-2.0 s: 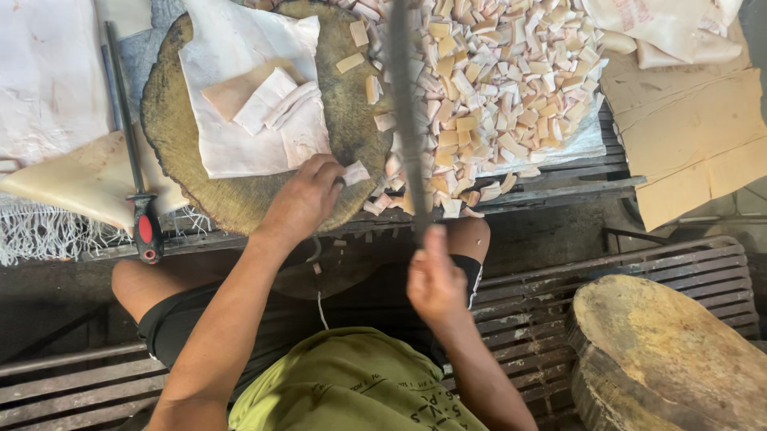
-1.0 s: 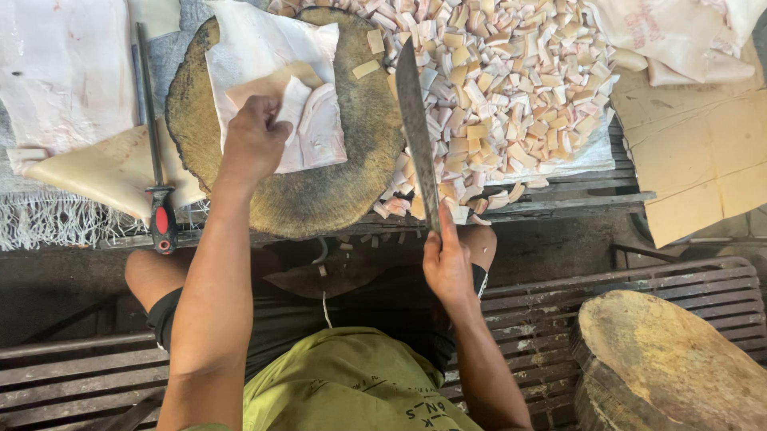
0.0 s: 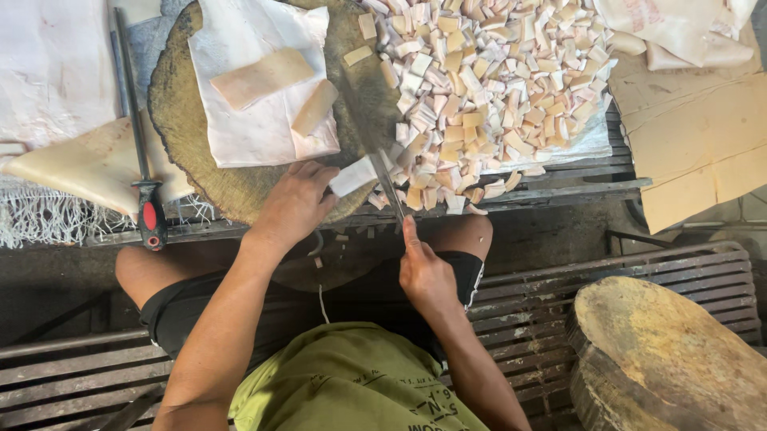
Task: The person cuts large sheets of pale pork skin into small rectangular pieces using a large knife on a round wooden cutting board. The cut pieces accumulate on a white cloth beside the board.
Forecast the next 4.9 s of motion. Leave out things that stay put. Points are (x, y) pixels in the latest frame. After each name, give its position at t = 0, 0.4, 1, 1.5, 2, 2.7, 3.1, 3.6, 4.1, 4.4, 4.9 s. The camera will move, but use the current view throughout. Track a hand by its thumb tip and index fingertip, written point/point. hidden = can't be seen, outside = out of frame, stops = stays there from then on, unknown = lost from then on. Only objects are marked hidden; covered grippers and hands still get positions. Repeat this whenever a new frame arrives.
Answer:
large knife: (373, 150) (409, 126) (377, 149) (378, 157) (376, 167) (413, 135) (490, 105) (458, 111) (428, 118) (410, 131) (431, 104)
white pork skin strip: (352, 177) (363, 165) (366, 166) (364, 165) (357, 166) hidden hidden hidden hidden hidden hidden
narrow tan and white pork skin strip: (314, 108) (314, 108) (314, 108) (314, 108) (313, 102) (359, 159) (365, 162) (367, 160) (365, 156) (368, 152) hidden
left hand: (335, 199)/(336, 168) (337, 179)/(345, 165) (339, 171)/(350, 163) (347, 168)/(351, 165) (294, 132)/(286, 115) (343, 164)/(350, 155) (344, 167)/(343, 158) (351, 163)/(346, 156) (357, 168)/(349, 155) (344, 177)/(338, 162) (281, 128)/(279, 110)
right hand: (416, 250)/(425, 213) (428, 242)/(442, 210) (416, 250)/(419, 213) (415, 254)/(420, 215) (416, 266)/(419, 228) (433, 230)/(441, 196) (452, 241)/(475, 213) (443, 245)/(461, 213) (432, 252)/(446, 217) (433, 256)/(444, 221) (447, 201)/(456, 165)

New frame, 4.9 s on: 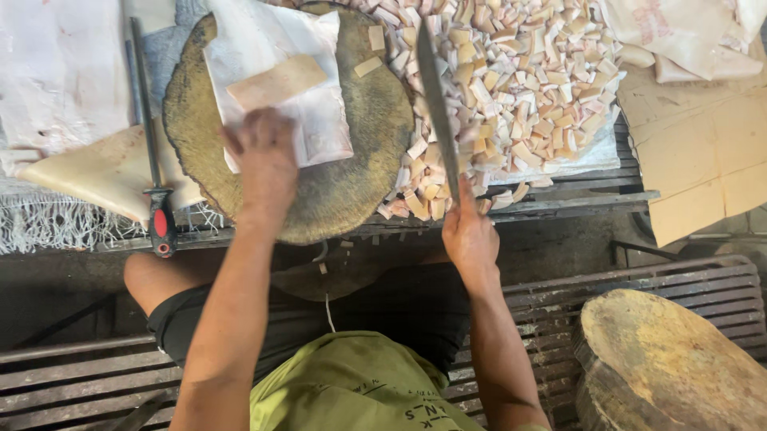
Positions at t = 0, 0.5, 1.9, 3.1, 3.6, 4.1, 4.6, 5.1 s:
large knife: (440, 114) (399, 124) (385, 141) (452, 125) (456, 123) (455, 119) (454, 120) (467, 125)
large pale pork skin sheet: (278, 86) (283, 89) (228, 76) stops
wide tan pork skin strip: (276, 83) (286, 85) (331, 146) (342, 180) (342, 180) (349, 176) (349, 179) (343, 183)
left hand: (290, 135)/(289, 117) (299, 109)/(256, 59) (312, 164)/(332, 123) (294, 214)/(317, 192) (305, 209)/(327, 188) (311, 203)/(335, 182) (319, 203)/(339, 181) (327, 200)/(329, 189)
right hand: (454, 210)/(463, 174) (400, 198)/(410, 168) (399, 222)/(400, 195) (450, 254)/(472, 222) (450, 252)/(473, 224) (445, 255)/(470, 222) (438, 255)/(467, 225) (441, 265)/(471, 240)

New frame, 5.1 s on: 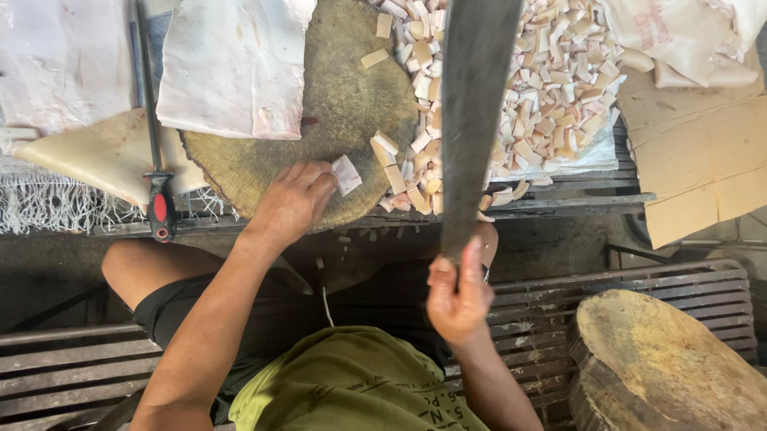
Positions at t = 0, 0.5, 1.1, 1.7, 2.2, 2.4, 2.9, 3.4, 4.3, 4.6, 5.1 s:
large knife: (471, 120) (382, 163) (415, 122) (428, 129) (437, 130) (401, 138) (373, 145) (361, 163) (381, 107) (333, 155) (433, 147)
large pale pork skin sheet: (234, 63) (234, 63) (237, 61) (288, 44) (320, 125) (316, 128) (323, 139) (322, 141) (300, 175) (287, 190) (260, 161)
left hand: (328, 192)/(331, 180) (322, 196)/(327, 188) (216, 99)/(174, 117) (310, 54)/(293, 39) (269, 107)/(258, 98) (301, 165)/(262, 128) (313, 181)/(268, 142) (307, 174)/(275, 133) (297, 228)/(276, 191) (290, 223)/(268, 183) (336, 205)/(311, 134)
right hand: (440, 260)/(473, 234) (427, 279)/(434, 240) (446, 213)/(451, 186) (442, 220)/(447, 189) (437, 233)/(451, 198) (419, 247)/(430, 212) (420, 251)/(427, 212) (410, 266)/(410, 227) (425, 245)/(439, 211) (388, 256)/(388, 214) (433, 249)/(449, 208)

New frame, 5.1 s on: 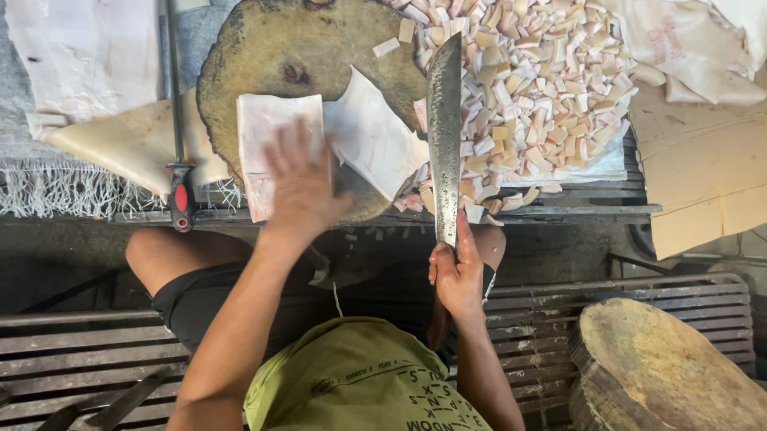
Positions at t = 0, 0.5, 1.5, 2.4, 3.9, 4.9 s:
large knife: (446, 150) (443, 162) (403, 129) (432, 138) (407, 134) (390, 146)
smaller irregular pork skin slab: (375, 134) (353, 70) (347, 95) (348, 118) (351, 155) (352, 161)
left hand: (348, 203)/(328, 132) (332, 64)/(340, 64) (333, 83)/(334, 100) (348, 109)/(277, 64) (340, 176)/(322, 171) (347, 171)/(331, 161)
right hand: (442, 250)/(459, 210) (437, 256)/(456, 220) (425, 238)/(439, 196) (443, 230)/(458, 198) (437, 229)/(444, 191) (417, 247)/(425, 207)

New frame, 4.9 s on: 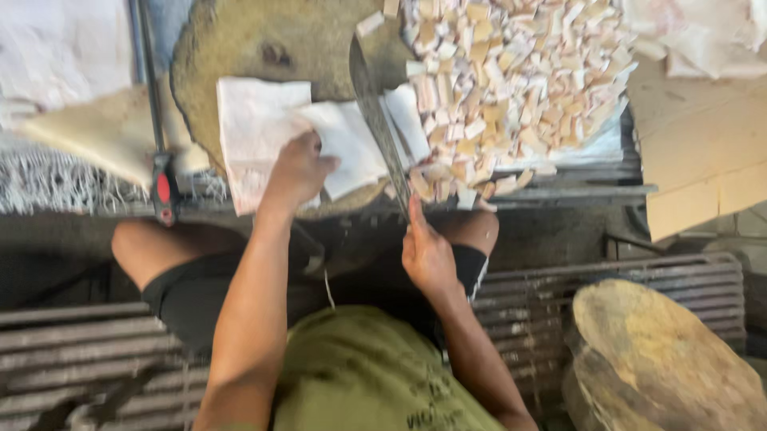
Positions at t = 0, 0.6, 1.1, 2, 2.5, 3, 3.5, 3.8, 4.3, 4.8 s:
large knife: (380, 129) (368, 97) (429, 108) (457, 141) (439, 134) (438, 145) (436, 143) (440, 145) (444, 147) (410, 128)
smaller irregular pork skin slab: (342, 146) (387, 152) (291, 122) (292, 139) (300, 136) (335, 134) (353, 133) (336, 132) (319, 76) (355, 134)
bunch of white and curled pork skin strips: (407, 123) (407, 123) (407, 123) (364, 70) (303, 33) stops
left hand: (336, 156)/(320, 146) (390, 173)/(390, 152) (312, 108)/(349, 63) (329, 85)/(339, 74) (317, 152)/(278, 127) (370, 150)/(345, 90) (375, 160)/(349, 90) (358, 153)/(371, 105) (333, 85)/(314, 38) (333, 189)/(342, 146)
right hand: (409, 233)/(416, 192) (403, 209)/(408, 171) (424, 209)/(442, 168) (444, 229)/(466, 195) (431, 228)/(450, 189) (431, 236)/(451, 199) (430, 237)/(449, 199) (433, 238)/(452, 201) (436, 238)/(454, 202) (429, 237)/(441, 202)

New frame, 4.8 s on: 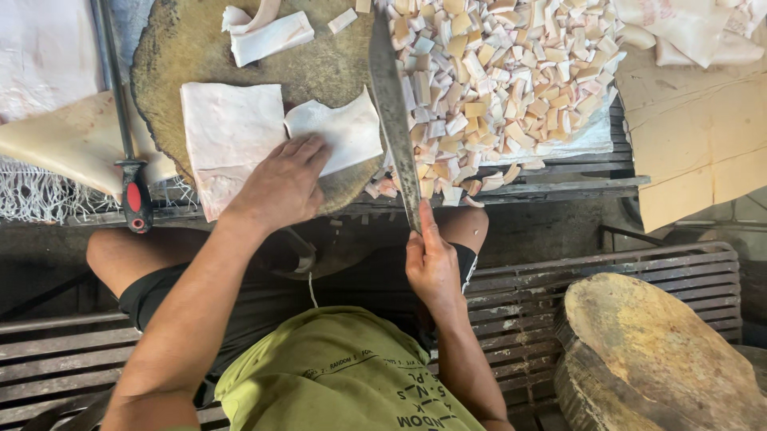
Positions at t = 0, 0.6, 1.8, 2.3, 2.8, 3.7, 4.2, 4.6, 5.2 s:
large knife: (393, 126) (371, 120) (394, 108) (512, 90) (445, 114) (433, 147) (456, 125) (423, 137) (414, 138)
smaller irregular pork skin slab: (336, 134) (338, 137) (336, 141) (331, 145) (336, 153) hidden hidden hidden hidden
bunch of white pork skin strips: hidden hidden (375, 118) (375, 118) (375, 136) (355, 108) (301, 70) (296, 74) (320, 107)
left hand: (316, 190)/(324, 146) (313, 180)/(337, 163) (312, 178)/(328, 163) (312, 183)/(323, 173) (334, 157)/(385, 101) (343, 117)/(339, 85) (287, 82)/(303, 40) (273, 75)/(292, 63) (322, 110)/(322, 99)
right hand: (416, 236)/(427, 201) (405, 231)/(408, 192) (415, 224)/(413, 191) (431, 235)/(458, 212) (443, 232)/(457, 192) (432, 242)/(447, 207) (445, 229)/(464, 193) (423, 234)/(438, 197) (416, 236)/(432, 199)

